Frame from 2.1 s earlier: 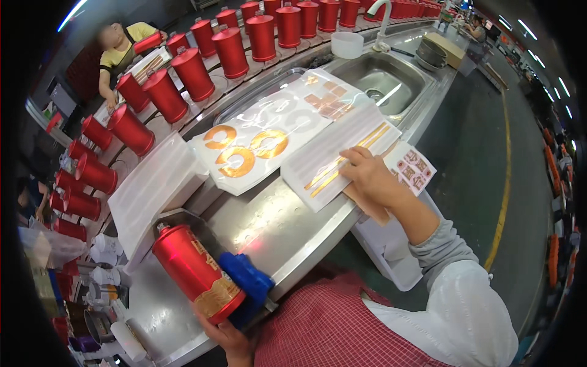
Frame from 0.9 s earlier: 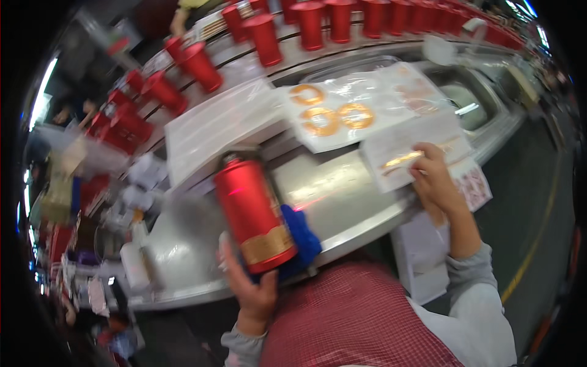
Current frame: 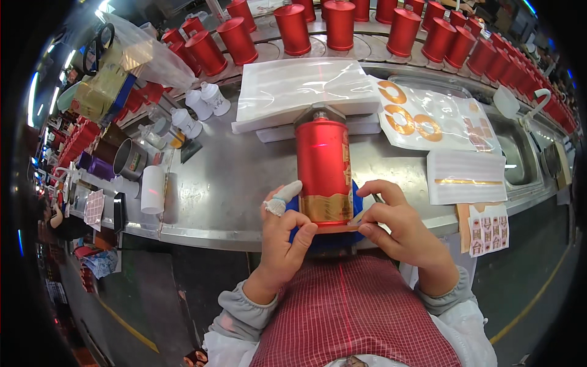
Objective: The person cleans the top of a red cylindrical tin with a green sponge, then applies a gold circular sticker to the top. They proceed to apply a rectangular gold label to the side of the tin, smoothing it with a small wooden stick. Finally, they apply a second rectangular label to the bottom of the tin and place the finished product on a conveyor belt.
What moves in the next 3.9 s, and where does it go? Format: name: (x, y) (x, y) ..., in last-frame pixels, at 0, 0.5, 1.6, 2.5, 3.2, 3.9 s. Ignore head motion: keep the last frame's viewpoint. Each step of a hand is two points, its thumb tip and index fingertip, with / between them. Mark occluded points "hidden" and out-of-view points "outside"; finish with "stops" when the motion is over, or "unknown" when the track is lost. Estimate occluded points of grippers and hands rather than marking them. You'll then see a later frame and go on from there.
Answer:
thin gold sticker strip: (336, 228) (337, 227) (349, 226) (352, 224) (360, 224) (354, 224)
left hand: (317, 226)/(309, 225) (311, 219)/(300, 206) (316, 247)/(317, 247) (319, 247)/(326, 248) (315, 245)/(317, 244) (312, 241)/(304, 230)
right hand: (362, 231)/(365, 226) (364, 228)/(367, 224) (376, 233)/(380, 227) (377, 231)/(386, 223) (401, 227)/(409, 226) (398, 224)/(406, 225)

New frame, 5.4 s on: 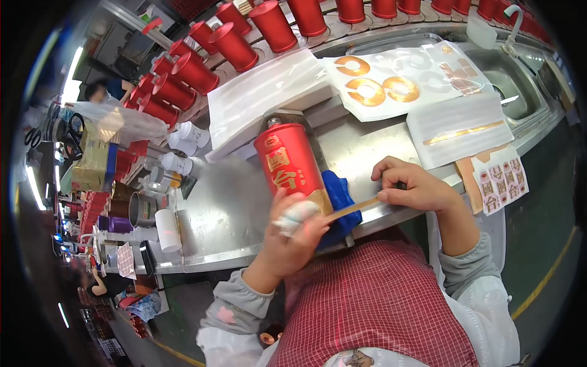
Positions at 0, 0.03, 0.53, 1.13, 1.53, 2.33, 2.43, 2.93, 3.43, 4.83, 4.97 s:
thin gold sticker strip: (350, 209) (344, 212) (341, 214) (346, 212) (348, 211) (340, 212) (341, 212) (336, 215) stops
left hand: (322, 229)/(321, 219) (318, 230)/(313, 221) (306, 246)/(309, 247) (309, 242)/(316, 243) (315, 237)/(325, 239) (312, 240)/(321, 244) (313, 237)/(322, 242) (311, 239)/(319, 245) (310, 237)/(319, 242) (309, 243)/(320, 244) (312, 237)/(326, 242)
right hand: (381, 200)/(392, 200) (380, 201)/(391, 201) (380, 201)/(387, 200) (379, 201)/(386, 201) (376, 202)/(384, 201) (363, 204)/(372, 203) (363, 204)/(371, 203) (353, 209)/(366, 208) (348, 211)/(363, 210) (344, 216)/(358, 213) (345, 216)/(359, 213)

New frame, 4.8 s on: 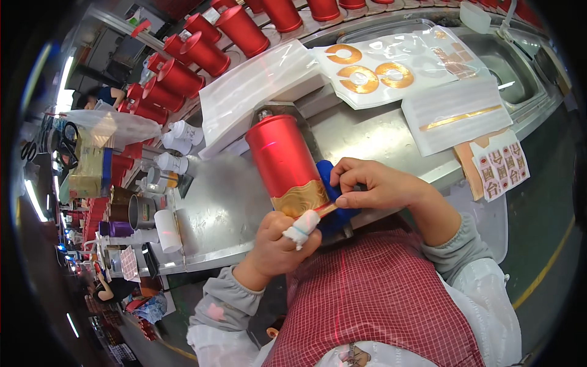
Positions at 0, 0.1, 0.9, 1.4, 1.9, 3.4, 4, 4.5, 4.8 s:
thin gold sticker strip: (326, 210) (328, 209) (318, 215) (315, 216) (315, 216) (311, 219) stops
left hand: (306, 236)/(317, 237) (309, 230)/(323, 234) (307, 236)/(308, 236) (297, 219)/(271, 189) (305, 219)/(273, 186) (286, 220)/(260, 185) (303, 217)/(265, 185) (311, 256)/(282, 235) (296, 226)/(266, 196)
right hand: (340, 207)/(355, 204) (341, 207)/(355, 203) (335, 216)/(341, 197) (330, 220)/(338, 201) stops

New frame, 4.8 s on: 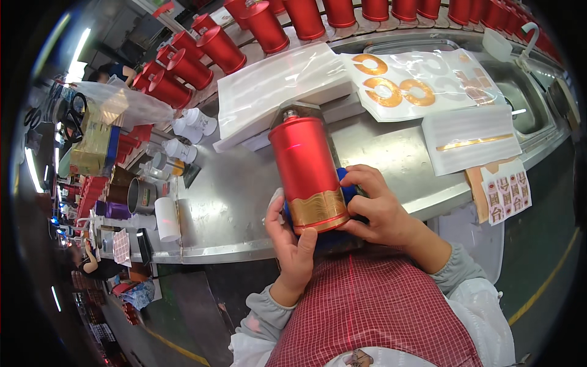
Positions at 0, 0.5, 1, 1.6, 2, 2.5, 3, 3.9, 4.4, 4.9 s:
red bottle with gold decorations: (308, 172) (308, 173) (308, 171) (306, 166) (308, 168) (305, 171) (312, 169) (317, 180) (292, 202) (312, 181)
dark green scraper: hidden hidden hidden (339, 212) (348, 212) (346, 216) (354, 217) hidden hidden hidden
square gold character label: (464, 58) (464, 58) (464, 58) (464, 58) (464, 58) (464, 58) (464, 58) (464, 58) (450, 58) (448, 49)
left hand: (310, 230)/(281, 197) (314, 251)/(284, 225) (337, 237)/(347, 222) (331, 224)/(294, 189) (328, 221)/(298, 188) (321, 229)/(286, 195) (331, 222)/(292, 189) (323, 243)/(283, 202) (288, 236)/(269, 221) (332, 241)/(291, 209)
right hand: (342, 227)/(357, 212) (342, 227)/(357, 212) (347, 222)/(355, 208) (341, 209)/(341, 181) (343, 209)/(343, 182) (346, 210)/(342, 187) (348, 213)/(343, 187) (486, 73)/(484, 66) (453, 59)/(454, 53) (448, 47)/(448, 43)

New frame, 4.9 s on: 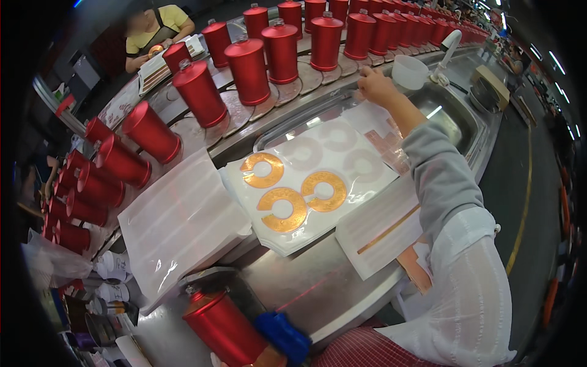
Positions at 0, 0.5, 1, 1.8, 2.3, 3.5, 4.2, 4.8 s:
red bottle with gold decorations: (229, 331) (255, 335) (238, 343) (222, 345) (223, 346) (221, 347) (218, 348) (208, 357)
dark green scraper: hidden hidden (257, 330) (235, 329) (240, 333) (209, 342) outside hidden
square gold character label: (360, 95) (362, 98) (241, 338) (216, 332) (218, 335) (212, 334) (210, 339) (198, 346)
left hand: outside/(219, 364) outside/(233, 359) outside/(224, 360) (204, 340)/(179, 305) (208, 347)/(180, 308) (202, 345)/(174, 310) (182, 359)/(176, 323) (190, 361)/(181, 327)
right hand: (359, 93)/(359, 87) (362, 96)/(363, 91) (245, 345)/(247, 338) (215, 340)/(224, 325) (219, 348)/(229, 327) (206, 335)/(195, 313) (230, 366)/(218, 364) (267, 355)/(239, 341)

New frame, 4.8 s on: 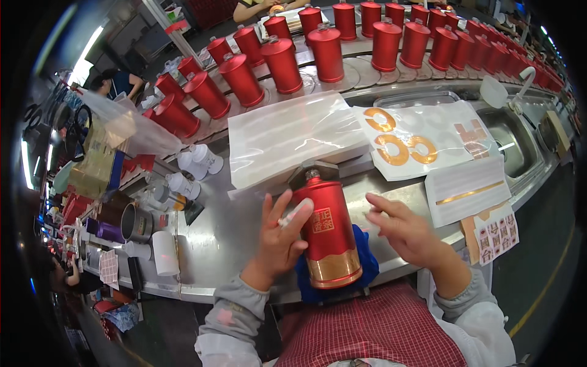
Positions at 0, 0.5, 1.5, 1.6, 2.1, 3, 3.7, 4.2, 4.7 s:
red bottle with gold decorations: (327, 233) (327, 257) (251, 352) (263, 349) (273, 354) hidden hidden hidden hidden
square gold character label: (322, 220) (317, 246) hidden hidden hidden hidden hidden hidden hidden
plain red bottle: hidden hidden hidden hidden hidden (304, 61) (237, 156) (257, 241) (261, 258)
left hand: (305, 236)/(308, 202) (284, 188)/(303, 187) (249, 352)/(247, 355) (262, 349)/(260, 352) (267, 353)/(264, 355) (209, 325)/(203, 320) (273, 210)/(172, 160) (217, 222)/(244, 208) (262, 290)/(222, 242)
right hand: (377, 240)/(368, 215) (361, 287)/(355, 251) (272, 276)/(241, 267) (273, 266)/(244, 256) (272, 63)/(263, 54) (299, 37)/(304, 32) (218, 86)/(234, 67) (249, 224)/(244, 190) (292, 274)/(271, 231)

